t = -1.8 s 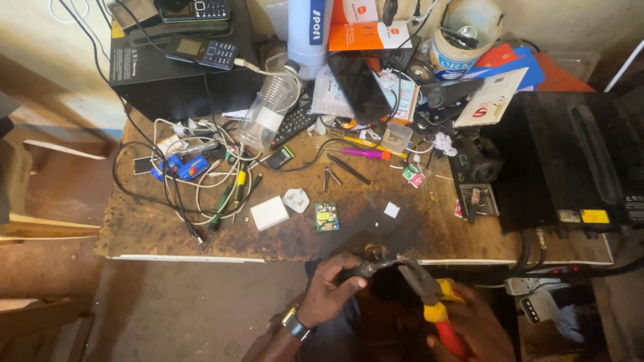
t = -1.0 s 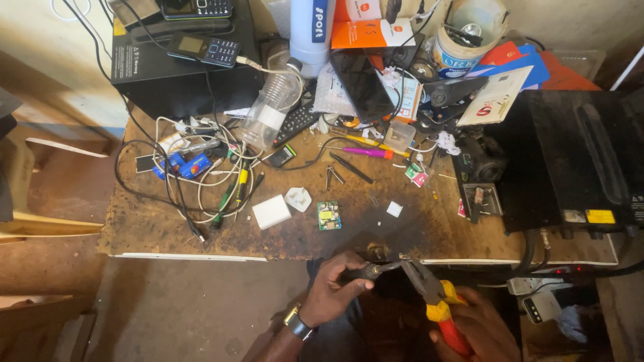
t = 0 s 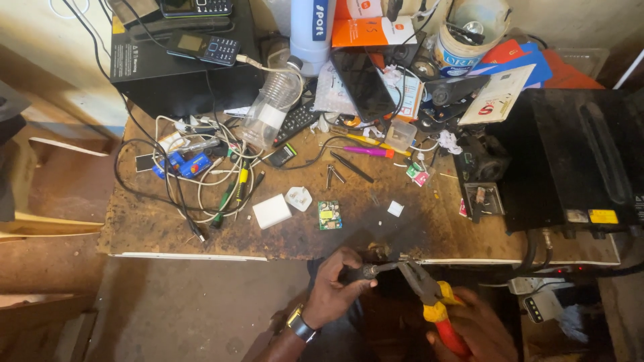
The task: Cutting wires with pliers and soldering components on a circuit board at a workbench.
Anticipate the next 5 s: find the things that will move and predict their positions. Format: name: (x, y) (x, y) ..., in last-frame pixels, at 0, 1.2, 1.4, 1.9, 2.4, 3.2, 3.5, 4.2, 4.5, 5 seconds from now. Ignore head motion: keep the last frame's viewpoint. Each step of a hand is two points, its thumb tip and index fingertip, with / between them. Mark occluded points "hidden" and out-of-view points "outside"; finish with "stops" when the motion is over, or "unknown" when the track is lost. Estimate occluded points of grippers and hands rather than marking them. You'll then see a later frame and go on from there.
left hand: (375, 280)/(357, 270) (373, 278)/(358, 270) (373, 278)/(358, 271) (373, 278)/(366, 274) (371, 278)/(371, 274) (366, 275)/(371, 274) (367, 276)/(372, 278) stops
right hand: (428, 334)/(433, 314) (428, 332)/(434, 315) (428, 331)/(434, 313) (437, 333)/(439, 311) (433, 334)/(437, 311) (425, 340)/(425, 307) (413, 346)/(417, 318) (416, 334)/(422, 317) (418, 329)/(425, 320) (420, 327)/(428, 321)

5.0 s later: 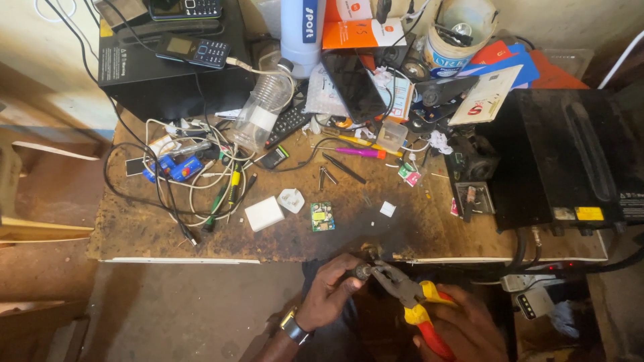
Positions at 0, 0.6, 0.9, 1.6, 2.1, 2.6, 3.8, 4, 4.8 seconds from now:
red and yellow pliers: (420, 303) (423, 302) (424, 302) (430, 304) (437, 304) (438, 304) (434, 304) (434, 304) (443, 299)
right hand: (413, 327)/(420, 321) (415, 333)/(424, 321) (415, 337)/(442, 289) (425, 337)/(429, 316) (434, 339)/(436, 306) (433, 337)/(440, 315) (430, 341)/(433, 319) (429, 344)/(432, 314) (440, 331)/(444, 308)

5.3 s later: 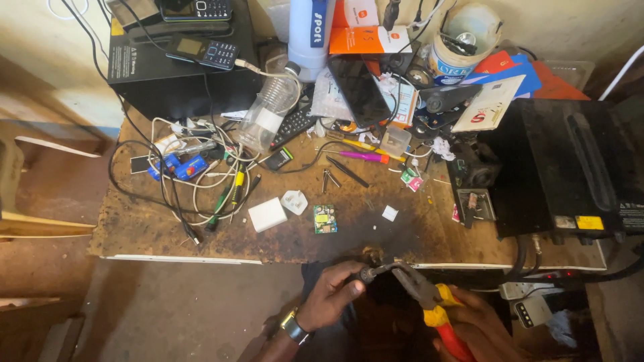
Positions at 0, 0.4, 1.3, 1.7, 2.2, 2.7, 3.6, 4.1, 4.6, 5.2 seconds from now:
red and yellow pliers: (438, 306) (457, 310) (417, 291) (405, 275) (408, 276) (408, 272) stops
soldering iron: (367, 275) (366, 273) (356, 256) (356, 256) (359, 256) (361, 255) (356, 253) (356, 253) (355, 253) (360, 252)
left hand: (362, 281)/(371, 283) (361, 279)/(373, 275) (350, 266)/(360, 269) (351, 265)/(363, 259) (353, 264)/(352, 282) (360, 266)/(362, 261) (354, 265)/(359, 261) (355, 265)/(360, 257) (353, 263)/(357, 259) (358, 263)/(345, 280)
right hand: (432, 337)/(439, 324) (470, 325)/(441, 306) (405, 322)/(407, 299) (396, 305)/(402, 288) (397, 299)/(403, 294) (395, 296)/(401, 290) (395, 304)/(404, 287) (390, 302)/(400, 291) (387, 297)/(394, 293) (391, 297)/(398, 288)

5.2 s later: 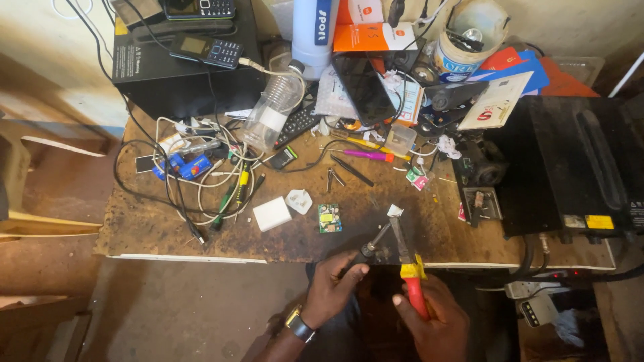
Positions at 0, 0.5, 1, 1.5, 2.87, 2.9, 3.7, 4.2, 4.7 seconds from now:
red and yellow pliers: (412, 269) (414, 270) (410, 273) (410, 274) (412, 277) (413, 277) (414, 279) (410, 282) (407, 283)
soldering iron: (366, 251) (362, 251) (361, 252) (365, 255) (364, 258) (364, 258) (364, 257) (358, 259) (358, 263)
left hand: (365, 262)/(351, 279) (362, 264)/(366, 254) (362, 264)/(362, 253) (364, 269)/(361, 255) (360, 270)/(358, 268) (360, 270)/(357, 268) (360, 270)/(356, 269) (348, 270)/(358, 279) (349, 272)/(359, 285)
right hand: (397, 296)/(405, 288) (400, 302)/(409, 279) (396, 303)/(403, 287) (398, 300)/(405, 287) (399, 307)/(406, 293) (399, 307)/(406, 295) (400, 310)/(407, 292) (395, 312)/(403, 293) (392, 312)/(400, 296)

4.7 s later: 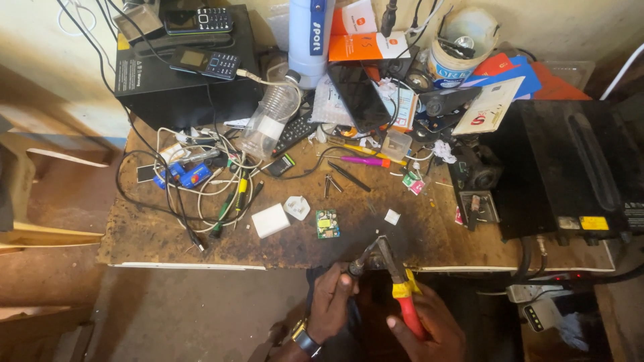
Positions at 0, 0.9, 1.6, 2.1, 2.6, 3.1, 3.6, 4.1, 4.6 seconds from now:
red and yellow pliers: (404, 288) (401, 296) (404, 294) (406, 291) (409, 291) (411, 288) (411, 289) (415, 286) (417, 287)
soldering iron: (355, 267) (352, 270) (355, 269) (360, 267) (361, 265) (365, 266) (365, 267) (370, 267) (371, 266)
left hand: (345, 277)/(357, 289) (341, 273)/(362, 286) (344, 271)/(361, 285) (351, 273)/(356, 290) (352, 273)/(355, 287) (364, 277)/(356, 280) (363, 277)/(353, 283) (361, 276)/(361, 287) (367, 279)/(356, 285)
right hand: (389, 316)/(397, 300) (384, 321)/(396, 309) (387, 318)/(398, 310) (392, 317)/(399, 308) (399, 310)/(405, 305) (401, 312)/(406, 301) (398, 309)/(405, 303) (403, 310)/(409, 296) (404, 310)/(410, 298)

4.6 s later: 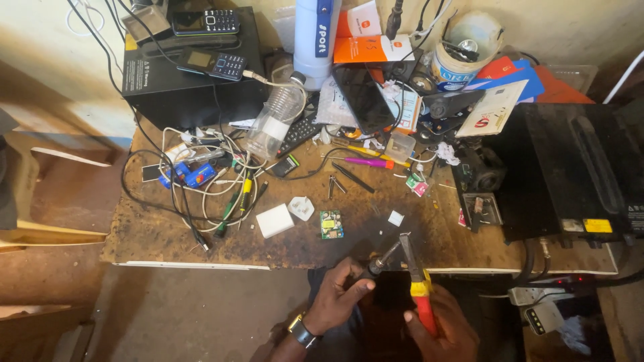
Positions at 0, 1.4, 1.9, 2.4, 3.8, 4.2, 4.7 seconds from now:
red and yellow pliers: (421, 288) (420, 299) (420, 306) (419, 304) (440, 275) (438, 204) (430, 185)
soldering iron: (374, 266) (369, 269) (366, 268) (366, 268) (359, 255) stops
left hand: (371, 279)/(359, 285) (363, 277)/(368, 281) (357, 276)/(368, 272) (356, 275)/(367, 272) (351, 268)/(360, 265) (355, 266)/(357, 258) (359, 268)/(364, 264)
right hand: (407, 311)/(413, 299) (406, 328)/(412, 317) (408, 331)/(411, 311) (406, 330)/(411, 315) (427, 303)/(439, 288) (429, 224)/(442, 232) (425, 201)/(438, 200)

